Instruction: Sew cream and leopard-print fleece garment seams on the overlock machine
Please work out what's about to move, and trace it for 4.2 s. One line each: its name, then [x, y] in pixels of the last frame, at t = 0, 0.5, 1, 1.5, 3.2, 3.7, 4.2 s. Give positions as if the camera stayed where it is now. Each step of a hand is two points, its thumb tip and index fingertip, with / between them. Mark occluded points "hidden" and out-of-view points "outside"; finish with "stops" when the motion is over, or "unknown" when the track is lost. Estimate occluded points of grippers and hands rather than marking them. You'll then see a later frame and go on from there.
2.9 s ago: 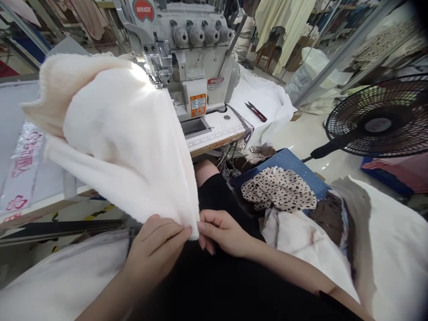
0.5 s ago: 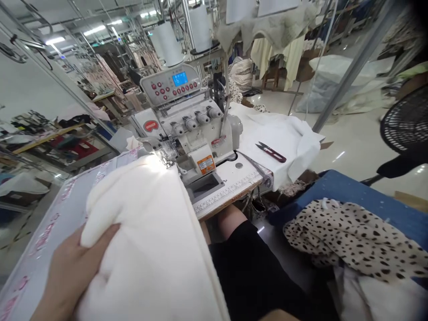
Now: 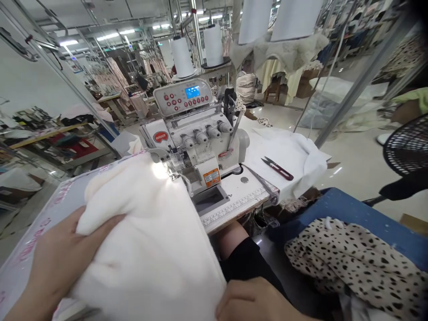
cream and leopard-print fleece garment: [144, 241] [140, 240] [151, 229] [143, 212] [116, 189] [114, 186] [86, 250]
left hand: [117, 212]/[106, 210] [169, 209]/[173, 194] [163, 193]/[168, 185] [157, 169]/[159, 169] [157, 188]/[164, 186] [143, 158]/[145, 157] outside
right hand: outside outside [223, 284]/[215, 296] [204, 234]/[193, 241] [193, 197]/[182, 196] [211, 211]/[204, 211] [209, 214]/[208, 213]

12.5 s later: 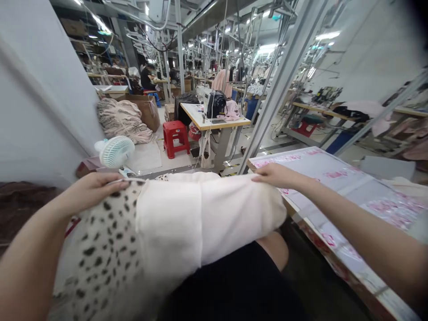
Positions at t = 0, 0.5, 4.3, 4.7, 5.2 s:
cream and leopard-print fleece garment: [181, 227] [192, 205] hidden hidden hidden
left hand: [125, 184]/[122, 189] [180, 187]/[171, 179] outside outside [404, 314]/[374, 302]
right hand: [249, 174]/[256, 178] [232, 219]/[230, 209] unknown

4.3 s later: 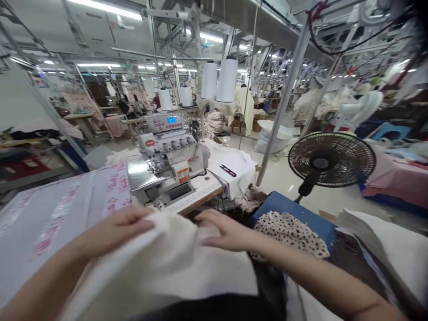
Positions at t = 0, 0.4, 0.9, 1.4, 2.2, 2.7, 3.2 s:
cream fleece panel: [167, 263] [172, 270] [163, 272] [172, 265] [128, 251] [157, 229] [160, 231]
left hand: [153, 226]/[151, 231] [152, 267]/[153, 269] [134, 258]/[136, 266] [126, 275]/[132, 276] [86, 183]/[90, 184] [147, 176]/[144, 172] [158, 185]/[159, 175]
right hand: [203, 242]/[196, 217] [177, 244]/[180, 244] [169, 255]/[165, 235] [195, 233]/[206, 237] [163, 292]/[163, 286] unknown

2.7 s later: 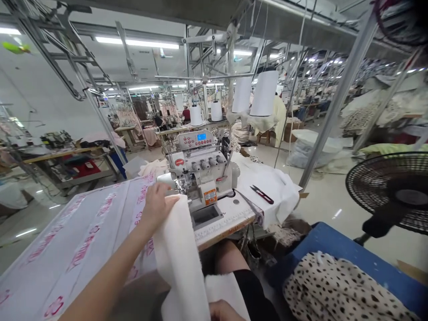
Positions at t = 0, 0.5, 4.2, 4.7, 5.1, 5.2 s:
cream fleece panel: [181, 254] [184, 254] [207, 248] stops
leopard-print fleece piece: [338, 290] [338, 290] [391, 274] [400, 257] [231, 311] outside
left hand: [175, 197]/[172, 192] [186, 208]/[187, 196] unknown

